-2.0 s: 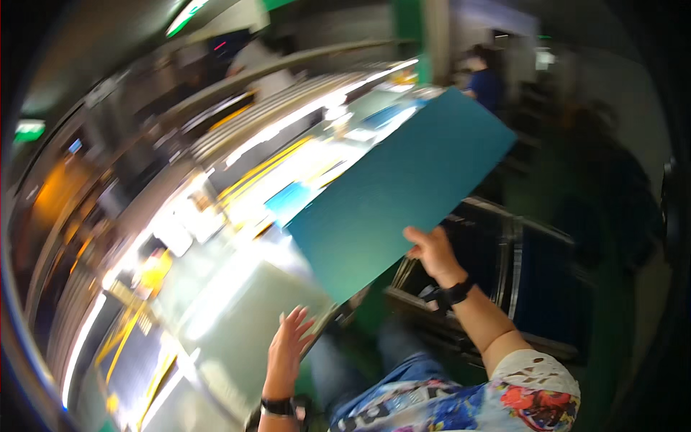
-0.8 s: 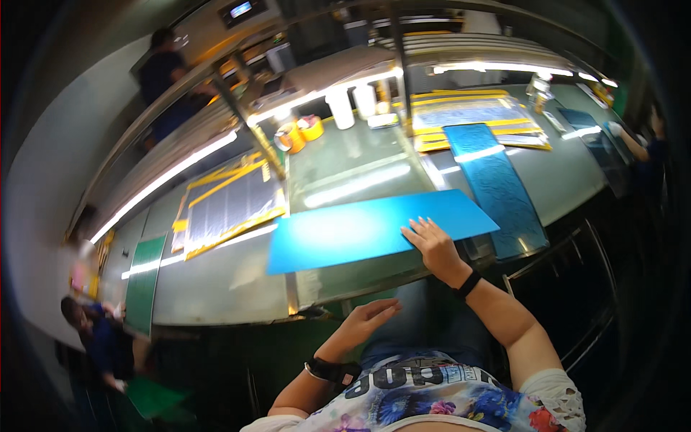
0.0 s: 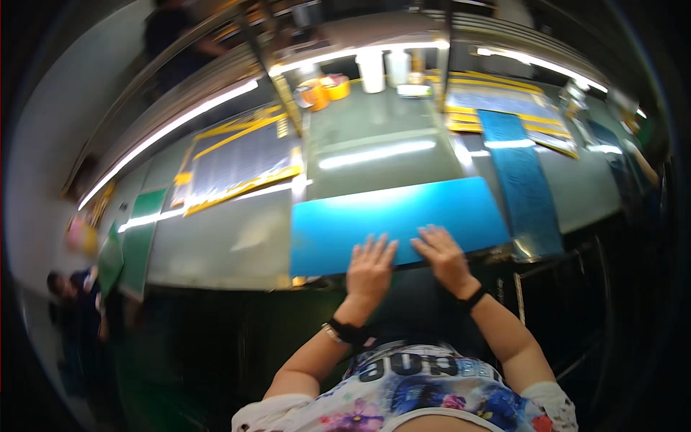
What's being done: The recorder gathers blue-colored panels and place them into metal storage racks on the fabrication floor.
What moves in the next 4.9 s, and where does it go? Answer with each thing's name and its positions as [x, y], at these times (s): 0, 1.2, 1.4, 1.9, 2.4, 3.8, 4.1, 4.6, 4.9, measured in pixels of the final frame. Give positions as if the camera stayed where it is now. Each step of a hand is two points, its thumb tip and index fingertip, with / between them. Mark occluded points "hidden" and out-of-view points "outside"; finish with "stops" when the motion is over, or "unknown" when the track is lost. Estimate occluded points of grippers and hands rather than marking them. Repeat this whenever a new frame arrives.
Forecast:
clear circuit-pattern film with black border: [523, 181] [527, 188] [528, 181] [569, 118] [454, 230] [401, 226] stops
left hand: [391, 265]/[393, 243] [488, 238]/[489, 220] [496, 229]/[491, 218] [517, 224]/[508, 186] [384, 177]/[413, 173] [287, 275]/[288, 279] stops
right hand: [427, 257]/[418, 243] [513, 265]/[514, 263] [557, 232]/[553, 239] [638, 194]/[636, 190] [560, 265]/[559, 265] [494, 246]/[500, 249] stops

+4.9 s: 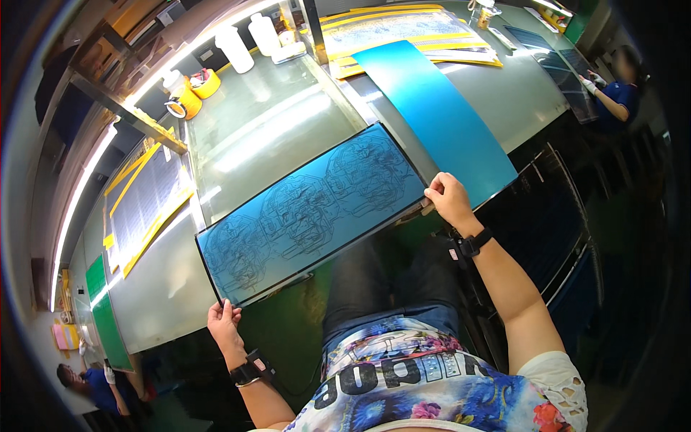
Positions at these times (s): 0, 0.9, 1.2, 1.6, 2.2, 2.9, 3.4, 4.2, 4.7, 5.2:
left hand: [226, 301]/[225, 300] [231, 300]/[226, 301] [230, 299]/[226, 301] [229, 299]/[226, 301] [231, 299]/[228, 301] [234, 283]/[232, 287] [239, 295]/[231, 300] [236, 302]/[216, 291] [237, 302]/[233, 287] [226, 234]/[205, 228]
right hand: [429, 191]/[436, 191] [430, 190]/[437, 190] [429, 187]/[437, 190] [429, 190]/[437, 191] [430, 190]/[438, 190] [427, 176]/[436, 176] [436, 179]/[443, 182] [432, 188]/[435, 174] [389, 142]/[378, 125] [405, 143]/[385, 124]

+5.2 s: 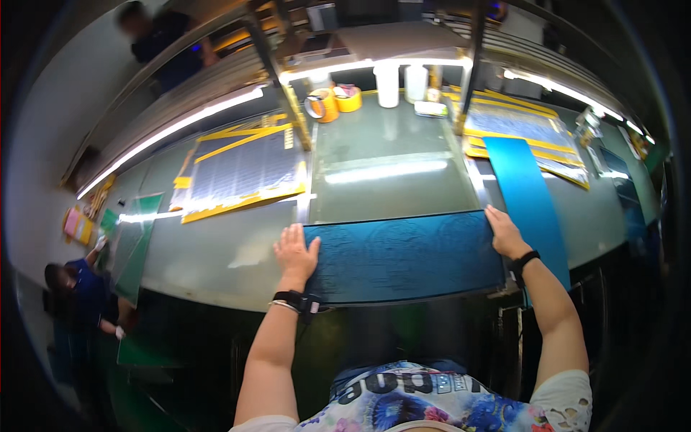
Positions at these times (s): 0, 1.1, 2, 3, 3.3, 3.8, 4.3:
blue rectangular panel: [529, 205] [529, 205] [520, 214] [525, 221] [526, 217] [539, 221] [539, 221]
clear circuit-pattern film with black border: hidden hidden hidden [550, 215] [616, 203] [539, 242] [453, 234]
left hand: [317, 241]/[299, 226] [318, 299]/[315, 282] [397, 274]/[390, 232] [509, 235]/[526, 254] [509, 244]/[506, 247] [484, 197]/[485, 205] [342, 223]/[348, 220]
right hand: [498, 233]/[490, 210] [512, 286]/[509, 276] [561, 274]/[559, 276] [566, 272]/[561, 276] [630, 269]/[630, 268] [597, 308]/[606, 296] [522, 289]/[522, 288]

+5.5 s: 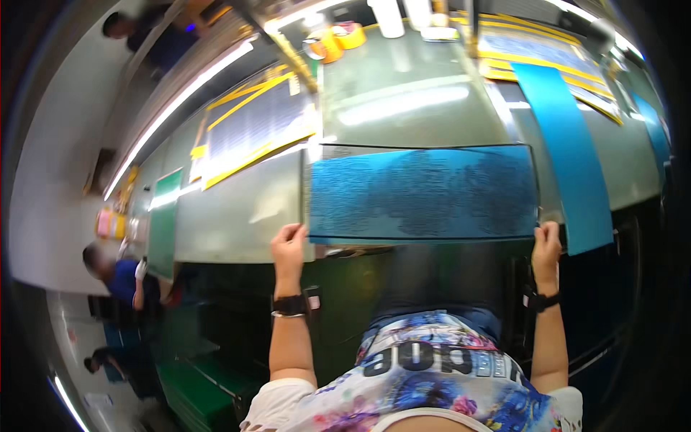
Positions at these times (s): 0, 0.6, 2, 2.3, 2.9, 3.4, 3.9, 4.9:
blue rectangular panel: [423, 194] [423, 194] [423, 194] [423, 194] [426, 208] [437, 182] hidden hidden
blue rectangular panel: [569, 151] [569, 151] [569, 151] [569, 151] [569, 151] [569, 151] [569, 151] [549, 167]
clear circuit-pattern film with black border: [423, 192] [411, 196] [419, 199] [419, 199] [431, 209] [446, 185] hidden hidden
left hand: [299, 233]/[296, 231] [305, 241]/[301, 233] [324, 180]/[311, 164] [323, 188]/[311, 171] [312, 217]/[290, 202] [302, 243]/[341, 219] [418, 232]/[414, 187] [391, 248]/[385, 198]
right hand: [536, 227]/[539, 228] [541, 225]/[543, 227] [522, 169]/[518, 145] [527, 194]/[525, 170] [529, 240]/[520, 242] [541, 263]/[534, 244] unknown

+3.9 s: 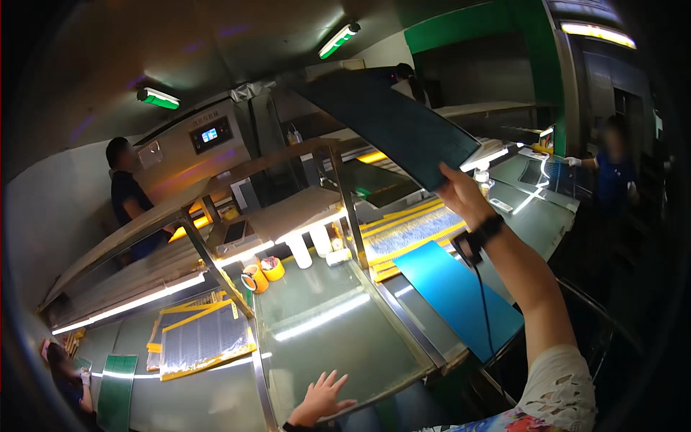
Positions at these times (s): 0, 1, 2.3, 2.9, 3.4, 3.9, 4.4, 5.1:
blue rectangular panel: [459, 294] [450, 319] [547, 319] [543, 316] [540, 318] [540, 318] [541, 317] hidden
left hand: [355, 404]/[345, 376] [340, 422]/[325, 388] unknown
right hand: [444, 163]/[436, 159] [485, 352]/[489, 354] [532, 351]/[536, 356] [532, 346]/[534, 350] [533, 344]/[535, 347] [534, 342]/[535, 346] [534, 342]/[536, 346] [524, 330]/[531, 338]

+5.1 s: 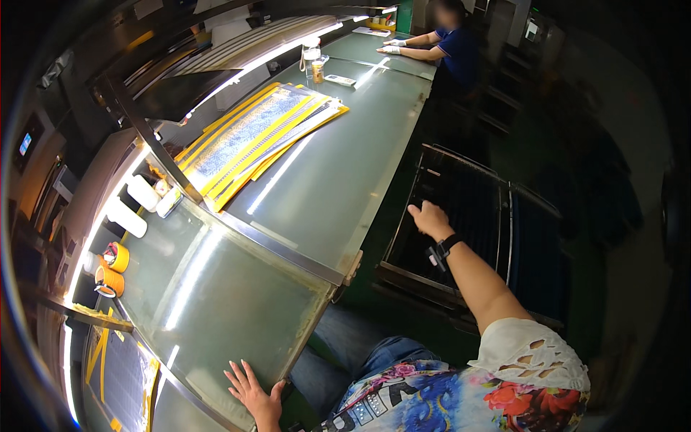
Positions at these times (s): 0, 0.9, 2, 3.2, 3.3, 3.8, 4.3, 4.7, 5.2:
blue rectangular panel: hidden hidden [306, 222] [163, 278] [185, 328] [241, 355] [246, 347] stops
blue panel covered with patterned film: [181, 95] [181, 95] [181, 95] [181, 95] [181, 95] [181, 95] [188, 92] [280, 138] [314, 202]
left hand: [284, 388]/[242, 365] [283, 389]/[242, 365] [258, 386]/[229, 374] [259, 392]/[238, 378] [277, 392]/[257, 378] [289, 389]/[252, 378] [289, 391]/[260, 374] [288, 387]/[258, 374] [257, 366]/[230, 335]
right hand: [412, 206]/[423, 213] [440, 216]/[442, 218] [334, 264]/[343, 272] [256, 279]/[237, 269] [256, 298]/[236, 292] [268, 283]/[259, 272] [220, 93]/[218, 95] [380, 170]/[372, 164] [384, 219]/[380, 219]

